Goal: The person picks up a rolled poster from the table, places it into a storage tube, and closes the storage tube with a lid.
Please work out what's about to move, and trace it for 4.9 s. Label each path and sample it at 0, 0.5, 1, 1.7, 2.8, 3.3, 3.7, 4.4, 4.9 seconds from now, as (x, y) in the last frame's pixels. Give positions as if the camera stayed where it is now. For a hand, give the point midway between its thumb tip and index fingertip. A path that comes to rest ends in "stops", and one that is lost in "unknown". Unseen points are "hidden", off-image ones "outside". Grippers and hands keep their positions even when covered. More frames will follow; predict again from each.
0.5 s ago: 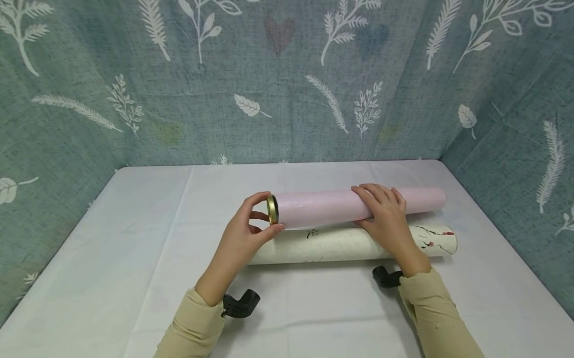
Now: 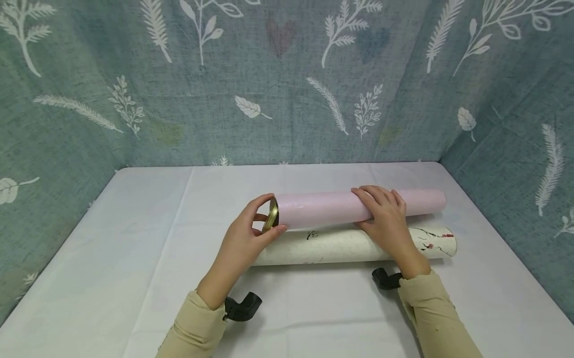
pink storage tube: (360, 207) (360, 206) (354, 208) (355, 208) (355, 209) (354, 208) (354, 208) (355, 208) (345, 205)
gold metal lid: (272, 215) (262, 216) (256, 210) (267, 209) (268, 212) (267, 216) (267, 217) (267, 213) (256, 208)
left hand: (269, 211) (262, 204) (249, 198) (261, 201) (262, 210) (264, 214) (264, 216) (264, 210) (252, 205)

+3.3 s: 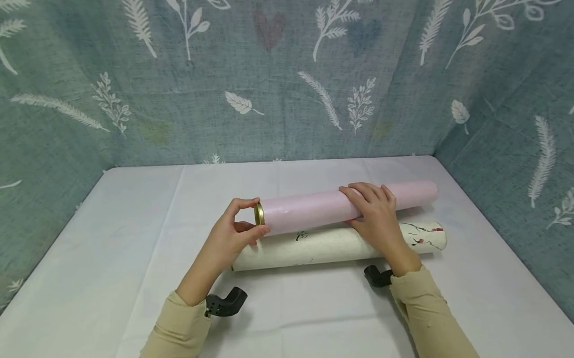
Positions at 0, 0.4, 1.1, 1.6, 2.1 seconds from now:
pink storage tube: (348, 205) (348, 205) (349, 205) (339, 202) (323, 196)
gold metal lid: (259, 216) (259, 216) (259, 212) (248, 207) (235, 195)
left hand: (256, 214) (256, 215) (255, 209) (243, 204) (231, 192)
right hand: (331, 205) (332, 205) (331, 206) (342, 201) (382, 195)

